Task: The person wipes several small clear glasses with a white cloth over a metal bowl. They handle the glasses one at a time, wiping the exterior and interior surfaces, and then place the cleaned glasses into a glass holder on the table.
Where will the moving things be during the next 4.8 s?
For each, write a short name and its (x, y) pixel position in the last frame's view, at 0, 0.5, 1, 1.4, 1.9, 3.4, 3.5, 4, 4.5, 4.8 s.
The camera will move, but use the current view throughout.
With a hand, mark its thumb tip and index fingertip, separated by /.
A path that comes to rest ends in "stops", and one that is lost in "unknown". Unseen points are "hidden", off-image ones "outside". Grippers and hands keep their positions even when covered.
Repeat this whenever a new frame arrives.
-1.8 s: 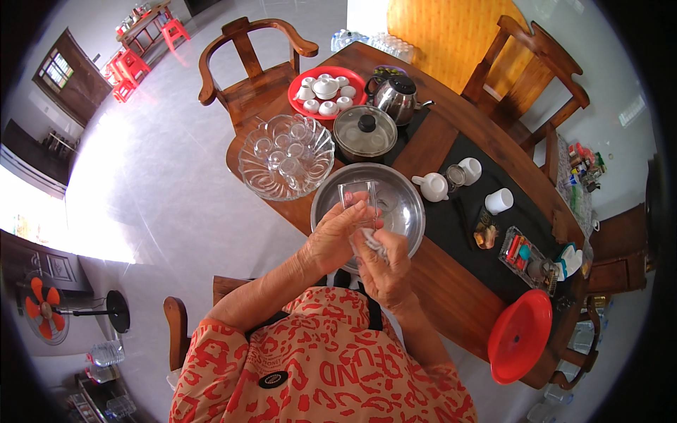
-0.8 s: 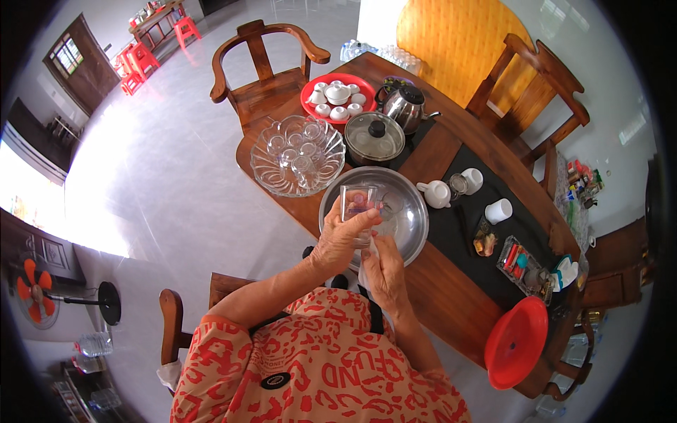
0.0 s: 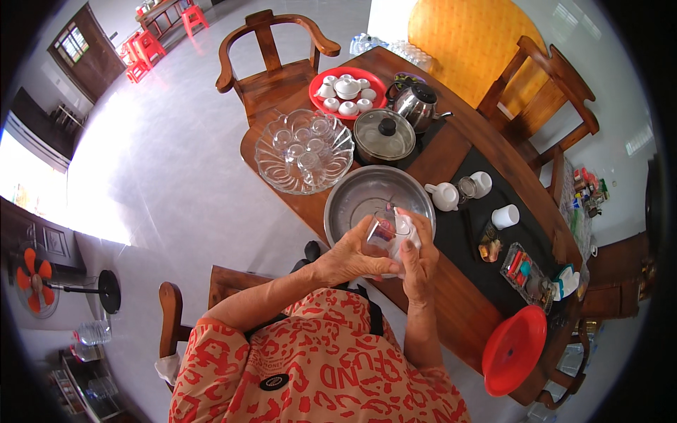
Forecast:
small clear glass: (383, 236) (359, 229) (332, 230) (327, 241) (282, 202) (266, 138) (269, 136) (272, 143) stops
white cloth: (405, 235) (388, 244) (346, 230) (365, 226) (356, 241) (346, 238) (347, 239) (324, 221) (286, 210) (286, 208)
left hand: (395, 269)/(390, 231) (355, 248)/(358, 224) (343, 251)/(337, 215) (341, 266)/(344, 226) (293, 232)/(282, 208) (269, 166)/(270, 142) (273, 164)/(273, 140) (281, 169)/(271, 145) (278, 185)/(268, 164) (278, 185)/(266, 159)
right hand: (406, 237)/(399, 215) (390, 232)/(391, 226) (348, 238)/(344, 223) (359, 226)/(355, 222) (348, 233)/(345, 235) (343, 231)/(343, 231) (345, 233)/(344, 233) (320, 212)/(322, 196) (279, 195)/(293, 177) (280, 195)/(293, 174)

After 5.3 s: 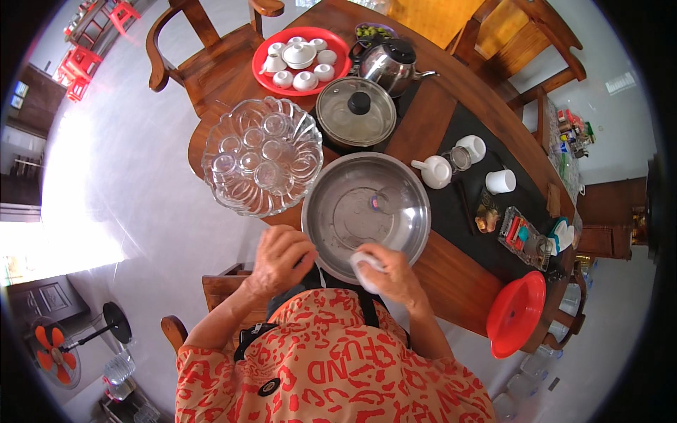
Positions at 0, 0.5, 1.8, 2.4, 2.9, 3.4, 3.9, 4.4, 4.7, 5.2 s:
small clear glass with red and blue logo: (382, 201) (383, 200) (398, 251) (426, 213) (441, 201) (428, 208) (370, 239) (363, 232) (364, 243) (359, 256)
white cloth: (366, 269) (390, 221) (415, 255) (446, 225) (466, 220) (450, 228) (387, 252) (381, 257) (414, 243) (388, 254)
left hand: (310, 252)/(310, 244) (340, 251)/(342, 243) (384, 268)/(377, 231) (356, 290)/(363, 276) (361, 289)/(366, 273) (375, 276)/(379, 247) (366, 245)/(370, 214) (355, 234)/(368, 215) (365, 266)/(363, 220) (368, 277)/(361, 233)
right hand: (361, 264)/(360, 255) (389, 220)/(386, 210) (392, 262)/(408, 230) (447, 220)/(437, 188) (469, 192)/(454, 173) (449, 214)/(448, 181) (365, 256)/(373, 224) (368, 257)/(384, 237) (406, 240)/(414, 222) (395, 277)/(380, 244)

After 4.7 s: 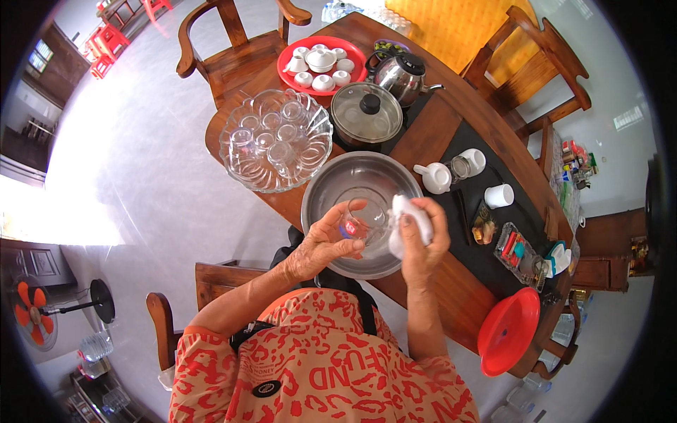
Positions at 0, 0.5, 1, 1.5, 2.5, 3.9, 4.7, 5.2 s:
small clear glass with red and blue logo: (362, 222) (356, 234) (359, 237) (359, 240) (350, 233) (348, 225) (353, 227) (353, 230)
white cloth: (409, 224) (384, 237) (391, 235) (386, 253) (365, 260) (360, 252) (371, 257) (365, 254)
left hand: (361, 244)/(363, 204) (363, 258)/(360, 215) (360, 260)/(360, 217) (359, 261)/(361, 220) (333, 197)/(338, 205) (331, 195)/(336, 201) (333, 195)/(340, 200) (328, 198)/(335, 202)
right hand: (402, 220)/(410, 205) (389, 262)/(377, 226) (397, 246)/(380, 225) (386, 271)/(374, 244) (362, 268)/(350, 254) (359, 262)/(350, 250) (377, 265)/(368, 258) (369, 272)/(365, 259)

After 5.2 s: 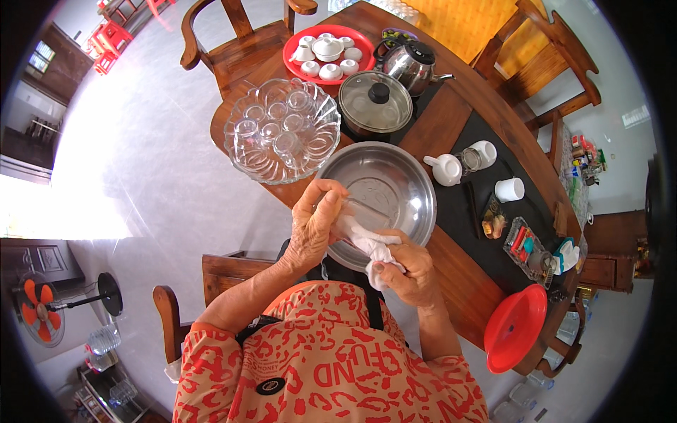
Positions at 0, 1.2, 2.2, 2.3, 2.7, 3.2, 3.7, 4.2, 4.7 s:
small clear glass with red and blue logo: (361, 223) (360, 226) (363, 231) (363, 231) (366, 227) (363, 234) (365, 237) (363, 237) (367, 216)
white cloth: (373, 249) (379, 248) (374, 239) (373, 238) (393, 250) (389, 231) (393, 235) (390, 235) (376, 258)
left hand: (335, 190)/(342, 195) (339, 191)/(346, 198) (350, 197)/(357, 204) (347, 195)/(355, 202) (348, 193)/(354, 200) (352, 199)/(356, 205) (353, 205)/(352, 210) (352, 202)/(354, 209) (338, 183)/(350, 191)
right hand: (377, 267)/(373, 253) (383, 264)/(375, 245) (382, 264)/(379, 245) (380, 267)/(377, 247) (383, 272)/(386, 253) (375, 257)/(381, 230) (399, 227)/(390, 223) (391, 235)/(382, 218) (384, 242)/(372, 235)

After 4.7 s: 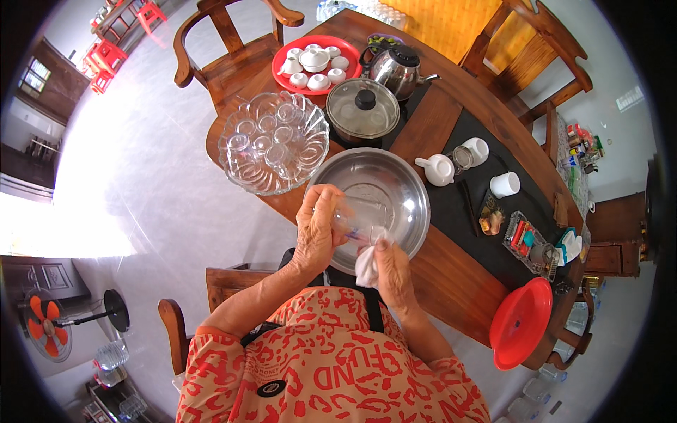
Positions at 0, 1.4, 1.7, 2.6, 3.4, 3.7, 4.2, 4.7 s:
small clear glass with red and blue logo: (358, 220) (368, 212) (355, 208) (352, 210) (339, 207) (362, 213) (373, 214) (368, 215)
white cloth: (369, 261) (400, 196) (368, 221) (384, 191) (352, 197) (395, 202) (397, 213) (387, 220)
left hand: (327, 189)/(339, 197) (358, 219)/(362, 199) (348, 202)/(363, 195) (332, 195)/(355, 182) (325, 192)/(349, 181) (348, 201)/(373, 188) (370, 207)/(383, 191) (361, 204)/(379, 193)
right hand: (376, 244)/(365, 239) (403, 200)/(406, 184) (361, 230)/(372, 210) (379, 190)/(385, 179) (351, 204)/(358, 190) (394, 198)/(396, 187) (395, 220)/(405, 207) (386, 227)/(396, 213)

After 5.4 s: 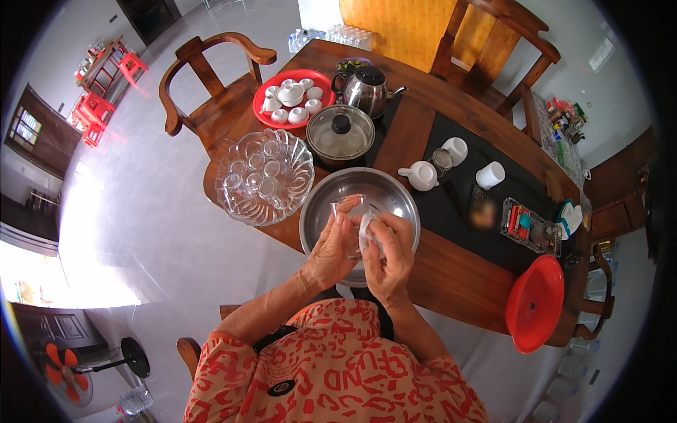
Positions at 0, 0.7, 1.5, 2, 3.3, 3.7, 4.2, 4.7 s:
small clear glass with red and blue logo: (351, 222) (354, 229) (346, 227) (358, 233) (348, 224) (362, 238) (364, 241) (360, 244)
white cloth: (367, 231) (373, 229) (370, 227) (373, 227) (372, 244) (388, 233) (392, 235) (392, 243)
left hand: (335, 213)/(359, 199) (348, 224)/(359, 204) (356, 238)/(346, 190) (367, 253)/(354, 192) (361, 251)/(352, 209) (370, 272)/(365, 221) (370, 273)/(370, 223) (361, 259)/(367, 224)
right hand: (367, 240)/(370, 225) (372, 232)/(377, 217) (374, 228)/(372, 213) (381, 213)/(364, 209) (374, 242)/(370, 227) (391, 227)/(384, 216) (388, 231)/(386, 218) (378, 238)/(383, 232)

